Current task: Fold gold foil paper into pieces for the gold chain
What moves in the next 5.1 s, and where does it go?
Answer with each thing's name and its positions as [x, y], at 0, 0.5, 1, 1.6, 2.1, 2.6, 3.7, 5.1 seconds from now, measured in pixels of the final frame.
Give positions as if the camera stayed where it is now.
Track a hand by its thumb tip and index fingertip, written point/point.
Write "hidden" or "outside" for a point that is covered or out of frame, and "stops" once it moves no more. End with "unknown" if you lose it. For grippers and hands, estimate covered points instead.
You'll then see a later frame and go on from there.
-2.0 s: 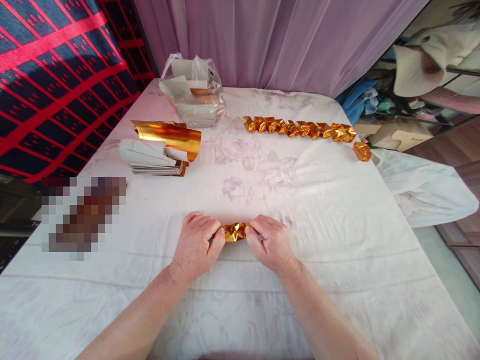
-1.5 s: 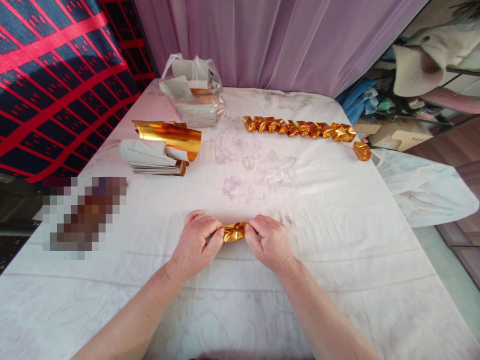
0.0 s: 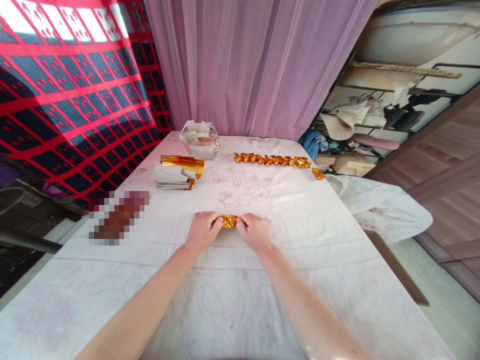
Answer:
folded gold foil ingot: [229, 221] [236, 207] [237, 201] stops
left hand: [220, 219]/[217, 229] [225, 202]/[225, 209] [228, 197]/[228, 203] [230, 199]/[232, 204] stops
right hand: [241, 220]/[241, 228] [248, 206]/[246, 214] [247, 201]/[247, 209] [249, 198]/[249, 209] [249, 200]/[251, 210] [248, 201]/[250, 211] [250, 202]/[255, 211] [250, 201]/[250, 210]

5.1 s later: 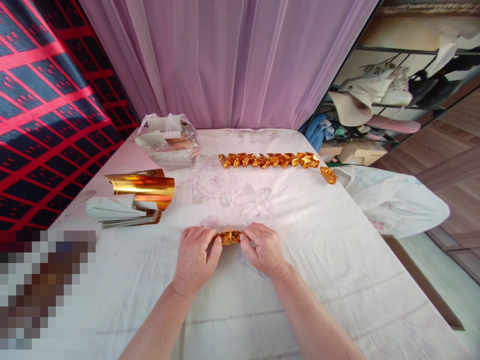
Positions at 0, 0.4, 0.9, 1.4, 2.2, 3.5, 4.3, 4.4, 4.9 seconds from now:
folded gold foil ingot: [231, 237] [229, 238] [230, 237] [229, 233] [232, 217] [228, 218] [312, 175] [314, 174] [318, 174]
left hand: [217, 236]/[220, 240] [219, 237]/[219, 244] [220, 237]/[220, 245] [216, 232]/[215, 242] [208, 230]/[212, 229] [202, 225]/[205, 225] stops
right hand: [244, 233]/[246, 246] [242, 234]/[245, 248] [243, 234]/[247, 248] [246, 231]/[246, 243] [251, 227]/[250, 230] [244, 221]/[246, 229] [319, 184]/[315, 189] [321, 183]/[318, 187] [322, 182]/[321, 186]

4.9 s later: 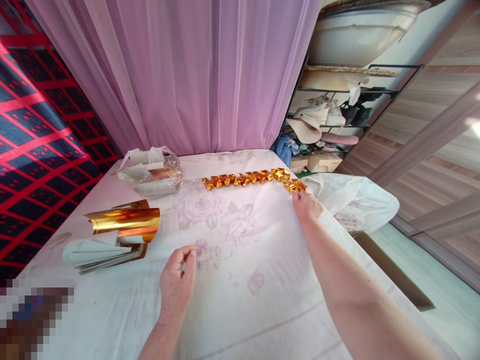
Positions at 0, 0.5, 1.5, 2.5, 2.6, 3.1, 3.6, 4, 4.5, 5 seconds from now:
gold foil sheet with white back: [129, 220] [129, 220] [129, 220] [176, 225] [188, 221] [194, 244] [195, 269] [200, 285] [211, 280] [215, 268]
left hand: [193, 253]/[195, 253] [193, 253]/[195, 252] [156, 252]/[167, 262] [137, 256]/[156, 259] [140, 254]/[157, 259] [146, 252]/[162, 248] [147, 251]/[166, 240] [188, 253]/[205, 260] [196, 255]/[207, 265] [208, 267]/[214, 261]
right hand: [297, 193]/[297, 197] [293, 194]/[295, 200] [227, 211]/[226, 214] [201, 210]/[200, 213] [215, 207]/[214, 209] [220, 260]/[213, 261] [222, 280]/[217, 283] [229, 295]/[223, 300] [234, 267]/[233, 273] [231, 253]/[232, 257]

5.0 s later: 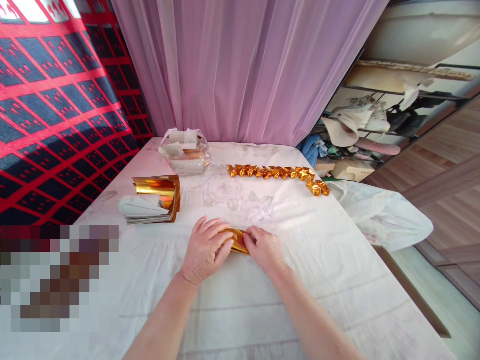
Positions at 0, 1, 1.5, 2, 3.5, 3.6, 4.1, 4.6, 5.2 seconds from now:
left hand: [229, 239]/[234, 235] [240, 251]/[240, 246] stops
right hand: [246, 234]/[246, 238] [253, 231]/[248, 226] [251, 233]/[245, 230] [252, 230]/[247, 233] [249, 234]/[247, 232] [249, 234]/[247, 233] [251, 232]/[251, 232] [251, 234]/[248, 230] [255, 229]/[250, 228]

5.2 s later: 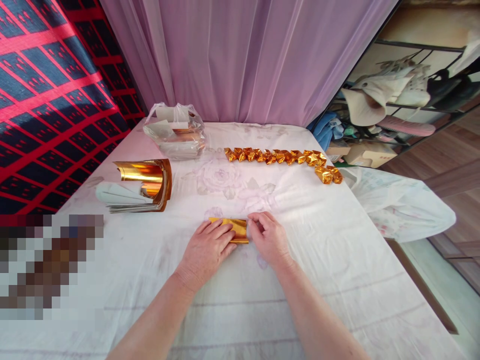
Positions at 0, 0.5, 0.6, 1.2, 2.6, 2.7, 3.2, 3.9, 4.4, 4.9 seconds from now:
left hand: [235, 243]/[235, 235] [244, 250]/[240, 241] [246, 251]/[241, 242] [241, 248]/[241, 240] stops

